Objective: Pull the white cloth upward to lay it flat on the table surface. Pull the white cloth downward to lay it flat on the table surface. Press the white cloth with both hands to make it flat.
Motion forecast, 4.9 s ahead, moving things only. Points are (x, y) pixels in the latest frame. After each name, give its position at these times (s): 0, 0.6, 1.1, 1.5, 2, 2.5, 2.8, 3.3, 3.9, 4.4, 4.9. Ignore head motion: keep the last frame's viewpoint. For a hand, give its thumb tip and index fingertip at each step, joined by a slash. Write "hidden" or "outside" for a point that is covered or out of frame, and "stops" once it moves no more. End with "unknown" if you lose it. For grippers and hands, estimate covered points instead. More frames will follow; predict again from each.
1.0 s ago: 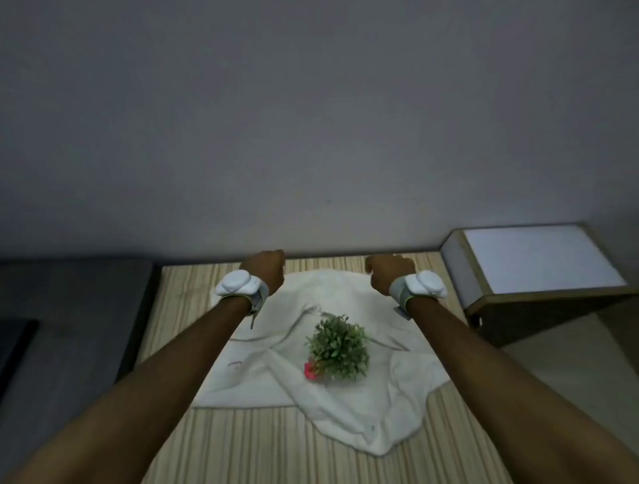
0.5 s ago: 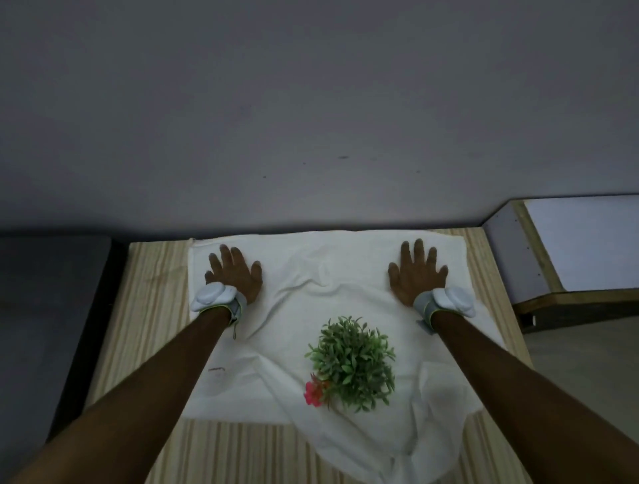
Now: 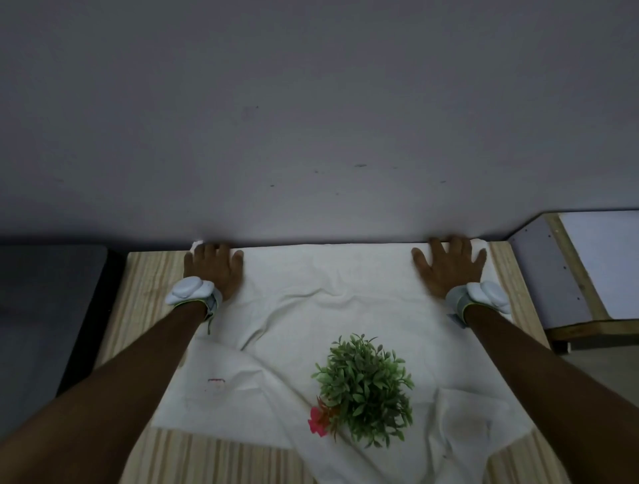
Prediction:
white cloth: (341, 357) (342, 353) (344, 361) (341, 385) (342, 418) (359, 466) (359, 480) (358, 466) (357, 457) (356, 479) (350, 440)
left hand: (239, 257)/(224, 262) (239, 259)/(220, 257) (232, 412)/(241, 380) (218, 475)/(221, 449) outside outside outside outside outside outside outside
right hand: (417, 253)/(434, 245) (412, 269)/(425, 250) (430, 415)/(439, 399) (484, 480)/(483, 449) outside outside outside outside outside outside outside

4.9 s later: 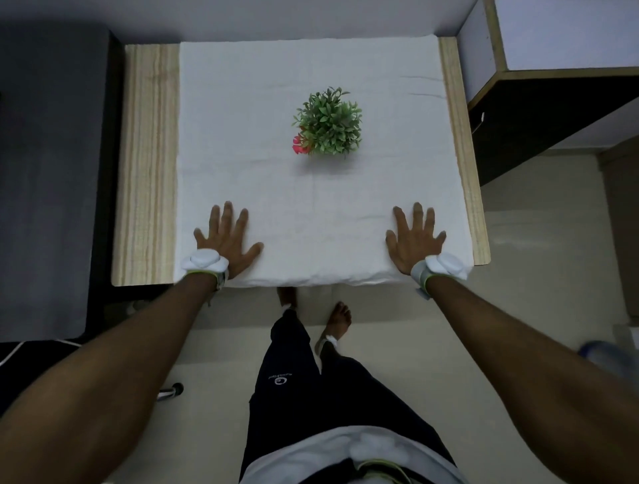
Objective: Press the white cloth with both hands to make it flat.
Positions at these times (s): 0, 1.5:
left hand: (259, 243)/(240, 212) (251, 78)/(237, 55)
right hand: (391, 233)/(400, 211) (362, 71)/(381, 49)

